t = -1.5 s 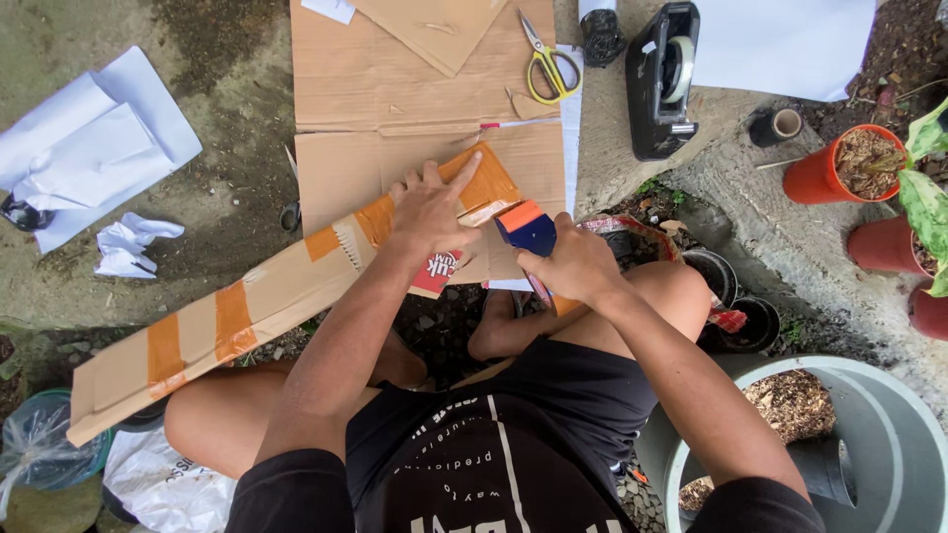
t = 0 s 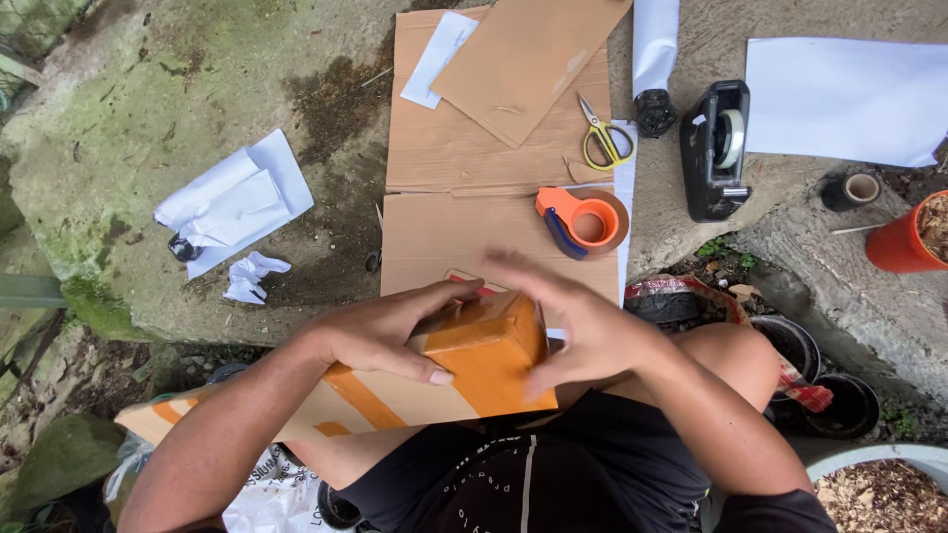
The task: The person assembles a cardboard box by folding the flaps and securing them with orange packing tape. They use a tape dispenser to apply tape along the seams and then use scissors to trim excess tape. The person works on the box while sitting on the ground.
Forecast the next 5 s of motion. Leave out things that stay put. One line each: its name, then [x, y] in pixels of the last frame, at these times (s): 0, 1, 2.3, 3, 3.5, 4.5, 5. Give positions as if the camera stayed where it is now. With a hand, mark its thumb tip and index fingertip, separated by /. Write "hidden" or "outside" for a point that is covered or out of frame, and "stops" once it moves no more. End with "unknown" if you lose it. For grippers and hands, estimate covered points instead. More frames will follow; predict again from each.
long triangular cardboard box with orange tape: [378, 385] [332, 409] [358, 405] [330, 214] [428, 77] [409, 121] [372, 101]
left hand: [441, 385]/[481, 294] [448, 377]/[484, 308] [321, 478]/[359, 416] [434, 313]/[400, 261] [420, 240]/[413, 184] [366, 194]/[397, 168] [463, 292]/[370, 200]
right hand: [533, 390]/[505, 267] [465, 342]/[476, 305] [569, 456]/[563, 393] [478, 327]/[509, 271] [518, 198]/[497, 182] [496, 169]/[468, 169] [492, 197]/[471, 177]

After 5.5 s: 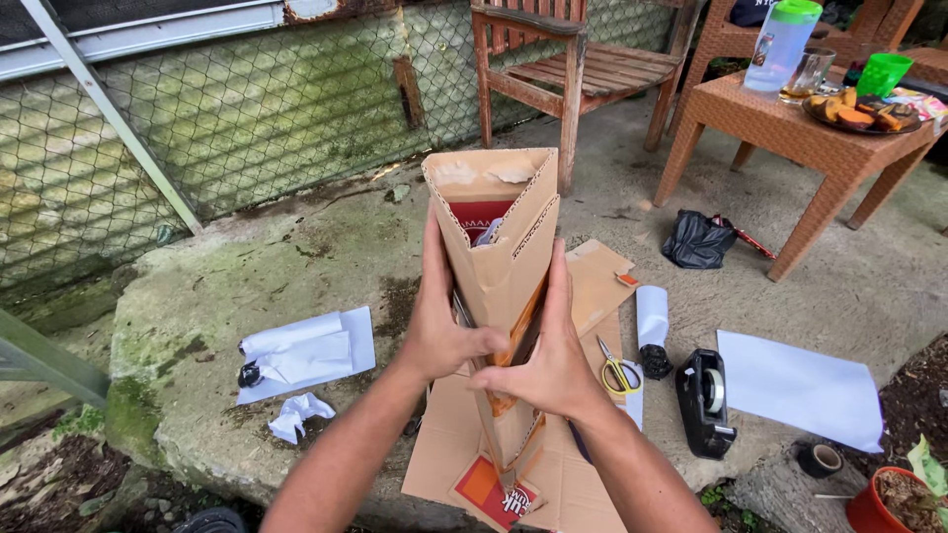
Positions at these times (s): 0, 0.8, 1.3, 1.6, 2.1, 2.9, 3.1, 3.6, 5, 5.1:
long triangular cardboard box with orange tape: [501, 281] [488, 315] [487, 323] [488, 313] [510, 314] [555, 309] [554, 315] [556, 318] [569, 328] [570, 330]
left hand: [498, 346]/[439, 209] [520, 276]/[440, 137] [505, 265]/[526, 222] [519, 279]/[532, 218] [517, 262]/[497, 257] [544, 216]/[528, 151] [546, 207]/[535, 148] [537, 234]/[526, 174] [553, 264]/[543, 212] [554, 264]/[541, 207]
right hand: [479, 377]/[564, 247] [498, 315]/[544, 250] [506, 309]/[537, 265] [509, 318]/[544, 295] [536, 310]/[551, 272] [569, 193]/[573, 182] [573, 194]/[576, 185] [560, 207]/[580, 195] [576, 266]/[569, 237] [579, 269]/[580, 235]

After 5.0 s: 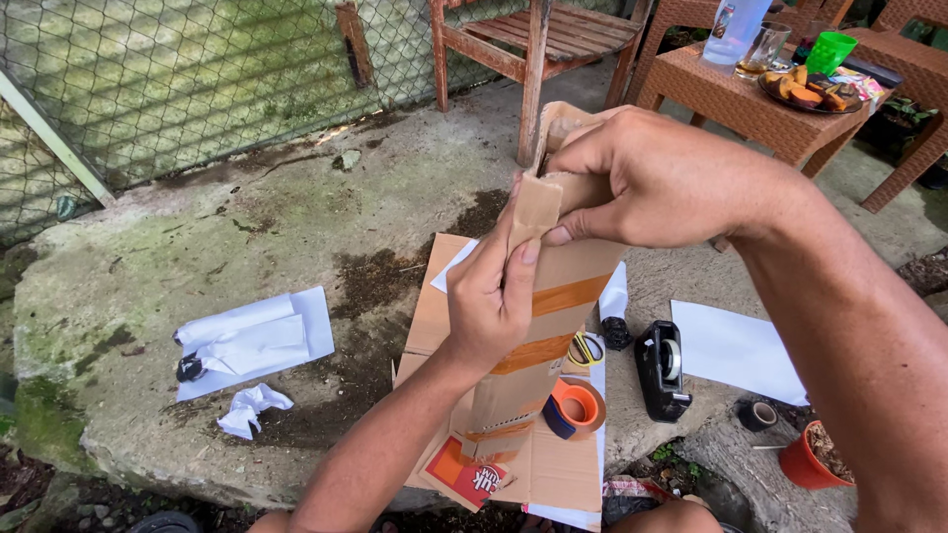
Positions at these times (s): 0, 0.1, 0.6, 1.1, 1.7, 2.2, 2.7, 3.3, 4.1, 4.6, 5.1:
long triangular cardboard box with orange tape: [545, 311] [546, 312] [542, 310] [537, 315] [535, 328] [527, 324] [479, 224] [496, 346] [471, 364] [507, 306] [476, 239]
left hand: [527, 241]/[516, 184] [528, 241]/[513, 178] [524, 264]/[502, 199] [514, 277]/[499, 220] [524, 216]/[518, 143] [528, 336]/[491, 174] [483, 281]/[409, 157] [496, 414]/[417, 307] [478, 400]/[439, 309] [511, 392]/[409, 273] [491, 324]/[423, 234]
right hand: [554, 244]/[546, 212] [556, 247]/[556, 210] [543, 245]/[552, 215] [539, 241]/[547, 208] [543, 247]/[544, 217] [520, 251]/[526, 229] [494, 354]/[564, 204] [483, 298]/[478, 278] [498, 281]/[474, 282] [484, 338]/[495, 277] [448, 347]/[521, 264]

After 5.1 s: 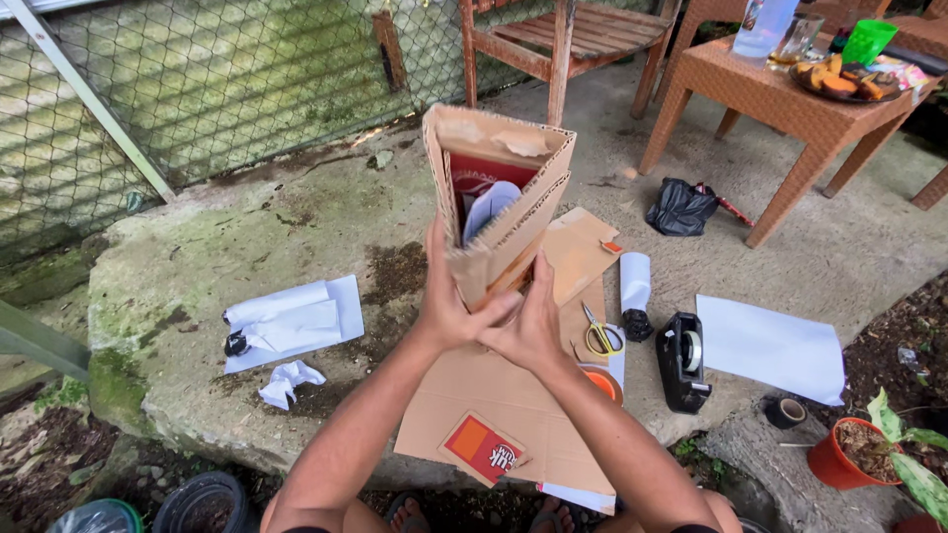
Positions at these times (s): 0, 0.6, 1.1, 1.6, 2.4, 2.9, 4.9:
long triangular cardboard box with orange tape: [496, 222] [374, 288] [450, 305] [444, 288] [349, 280] [368, 259] [564, 288]
small cardboard piece with red print: [483, 449] [483, 449] [483, 449] [483, 449] [531, 359] [587, 365] [513, 380]
left hand: [510, 304]/[445, 216] [300, 297]/[401, 209] [382, 525]/[414, 508] [372, 330]/[389, 307] [287, 305]/[289, 292] [241, 307]/[266, 275] unknown
right hand: [469, 328]/[541, 247] [455, 448]/[461, 314] [434, 363]/[479, 315] [456, 305]/[490, 270] [545, 392]/[533, 380] [593, 397]/[596, 379] [542, 332]/[591, 284]

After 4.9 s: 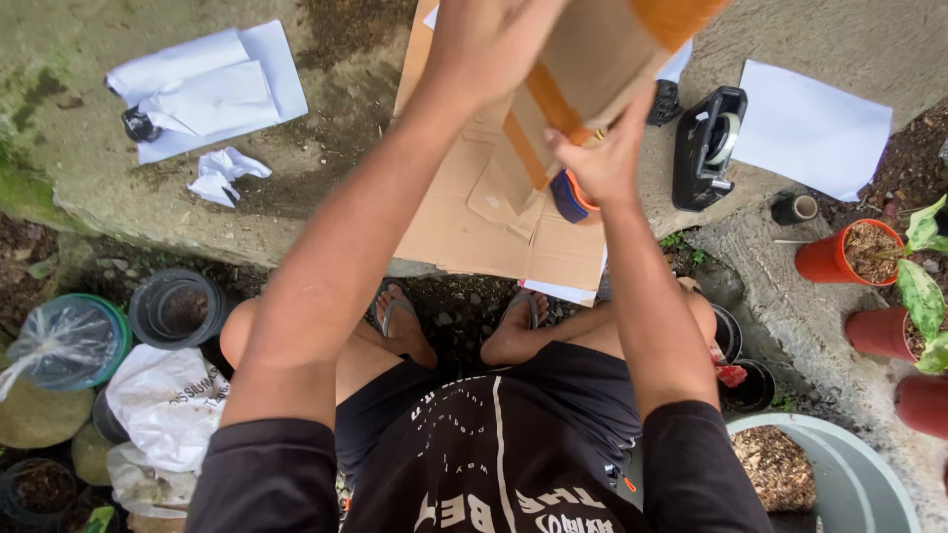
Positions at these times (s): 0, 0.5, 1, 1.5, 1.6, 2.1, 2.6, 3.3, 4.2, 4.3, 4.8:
long triangular cardboard box with orange tape: [592, 67] [754, 139] [744, 160] [722, 182] [719, 183] [725, 184] [739, 214] [713, 173] [535, 44] [523, 42] [550, 40]
small cardboard piece with red print: [505, 201] [511, 211] [506, 175] [508, 155] [506, 154] [503, 155] [504, 169] [500, 162] [513, 174] [514, 172] [503, 181]
right hand: [549, 136]/[635, 62] [661, 195]/[683, 174] [713, 206]/[758, 149] [724, 221]/[807, 101] [728, 229]/[810, 105] [751, 244]/[831, 104] [738, 293]/[926, 111] [735, 228]/[839, 78] [554, 7]/outside outside [565, 15]/outside

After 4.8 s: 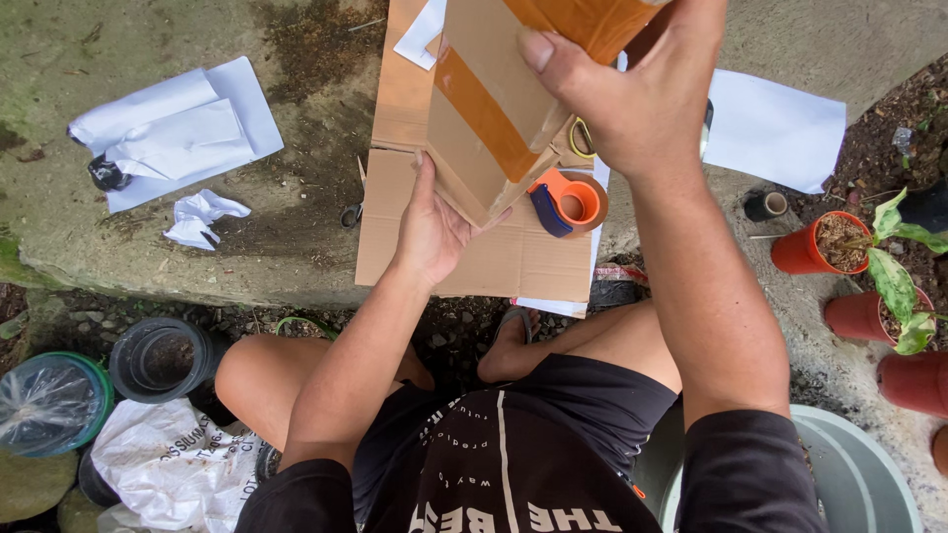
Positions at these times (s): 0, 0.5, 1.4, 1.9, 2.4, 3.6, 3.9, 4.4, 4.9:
long triangular cardboard box with orange tape: [526, 67] [583, 38] [611, 44] [586, 50] [561, 39] [428, 24] [398, 20] [379, 14] [368, 20]
small cardboard piece with red print: [489, 204] [459, 196] [457, 194] [454, 192] [452, 193] [453, 187] [435, 183] [417, 183] [446, 151]
left hand: [418, 154]/[471, 145] [398, 164]/[468, 147] [406, 169]/[466, 147] [417, 166]/[469, 150] [415, 169]/[462, 153] [453, 211]/[387, 127] [444, 201]/[370, 126] [426, 196]/[353, 135] [429, 183]/[359, 128]
right hand: [542, 46]/outside [595, 73]/outside [631, 92]/[678, 11] [594, 85]/outside [552, 81]/outside [412, 88]/outside [390, 73]/outside [357, 100]/outside [473, 84]/outside

